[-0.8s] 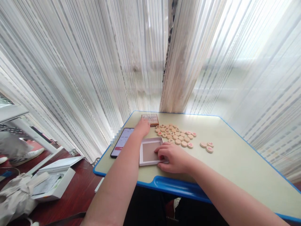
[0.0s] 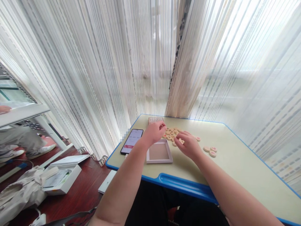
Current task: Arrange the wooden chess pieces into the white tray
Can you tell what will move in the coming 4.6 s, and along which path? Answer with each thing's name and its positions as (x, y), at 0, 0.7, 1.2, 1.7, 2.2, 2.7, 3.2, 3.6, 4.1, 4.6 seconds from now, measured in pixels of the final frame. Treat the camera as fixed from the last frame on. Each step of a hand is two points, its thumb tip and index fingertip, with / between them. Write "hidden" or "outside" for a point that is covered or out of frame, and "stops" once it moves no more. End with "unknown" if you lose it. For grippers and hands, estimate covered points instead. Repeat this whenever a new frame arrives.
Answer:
white square tray: (159, 151) (160, 151) (163, 154) (169, 156) (187, 163) stops
round wooden chess piece: (206, 149) hidden hidden (205, 149) (201, 145) hidden hidden hidden hidden hidden
left hand: (164, 127)/(166, 129) (157, 150)/(154, 141) (155, 168)/(160, 148) (161, 167)/(162, 151) (185, 137)/(182, 136) (181, 131)/(177, 135) (183, 134)/(178, 139) (181, 133)/(176, 138) stops
right hand: (174, 138)/(176, 143) (179, 136)/(180, 141) (197, 143)/(197, 142) (213, 150)/(208, 143) (206, 146)/(200, 145) (198, 143)/(198, 144) (199, 140)/(198, 143) (195, 143)/(196, 146) (196, 143)/(197, 143) (196, 143)/(190, 143)

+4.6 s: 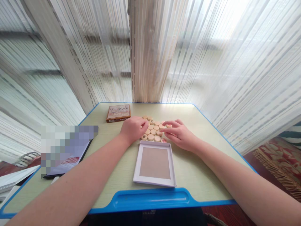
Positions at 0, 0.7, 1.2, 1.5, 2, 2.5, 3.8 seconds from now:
left hand: (146, 121)/(142, 129) (156, 129)/(152, 137) (152, 129)/(153, 132) (153, 130)/(153, 129) (152, 124)/(151, 128) (153, 127)/(151, 129) (155, 137)/(154, 134)
right hand: (166, 133)/(160, 134) (178, 121)/(169, 122) (165, 136)/(163, 135) (165, 130)/(163, 136) (165, 130)/(159, 131) (164, 131)/(161, 130) (172, 130)/(163, 131)

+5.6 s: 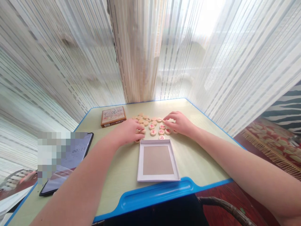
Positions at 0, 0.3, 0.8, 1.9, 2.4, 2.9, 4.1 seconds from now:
round wooden chess piece: hidden hidden hidden (170, 130) (170, 130) (156, 133) (157, 144)
left hand: (145, 134)/(139, 136) (146, 129)/(147, 128) (141, 127)/(144, 126) (149, 136)/(145, 139) (148, 134)/(145, 138) (145, 134)/(142, 137) (147, 128)/(145, 133)
right hand: (164, 121)/(163, 122) (163, 126)/(161, 126) (162, 126)/(160, 126) (166, 120)/(165, 119) (167, 120)/(164, 118) (157, 140)/(154, 135) (159, 146)/(158, 144)

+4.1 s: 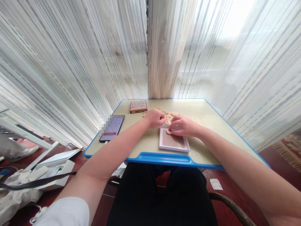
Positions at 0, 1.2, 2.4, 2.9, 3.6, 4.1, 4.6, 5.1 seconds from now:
white square tray: (174, 140) (182, 141) (180, 137) stops
round wooden chess piece: (169, 132) (175, 129) stops
left hand: (163, 118)/(161, 121) (169, 124)/(167, 127) (167, 118)/(168, 121) (164, 117)/(168, 117) (165, 119)/(167, 120) (169, 120)/(166, 124) (168, 121)/(165, 124) (166, 120)/(166, 122)
right hand: (170, 132)/(169, 131) (177, 128)/(175, 128) (175, 129)/(174, 128) (184, 117)/(181, 118) (179, 120)/(176, 123) (182, 119)/(179, 120) (183, 117)/(183, 119) (181, 119)/(179, 121)

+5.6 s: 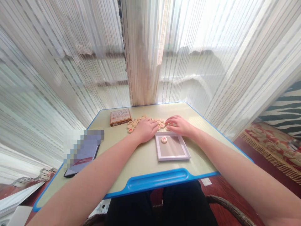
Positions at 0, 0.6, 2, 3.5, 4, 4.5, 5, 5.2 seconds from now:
left hand: (158, 126)/(160, 124) (142, 121)/(149, 117) (149, 122)/(150, 123) (146, 121)/(150, 122) (145, 122)/(149, 122) stops
right hand: (167, 126)/(165, 125) (163, 120)/(159, 121) (164, 120)/(161, 121) (161, 119)/(160, 121) (163, 121)/(161, 123) (162, 122)/(166, 128) (161, 122)/(160, 124) (161, 122)/(162, 127)

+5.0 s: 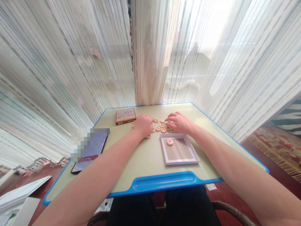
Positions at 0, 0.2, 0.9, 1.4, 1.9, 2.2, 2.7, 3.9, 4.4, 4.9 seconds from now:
round wooden chess piece: hidden hidden hidden hidden (170, 120) (170, 120) (171, 122) (167, 137) (165, 140) (165, 142)
right hand: (166, 123)/(165, 124) (166, 123)/(167, 128) (168, 123)/(165, 124) (169, 122)/(166, 118) (175, 117)/(171, 119) (174, 119)/(171, 120) (171, 120)/(168, 122) (167, 137)/(169, 134) (164, 139)/(165, 139) (166, 143)/(166, 140)

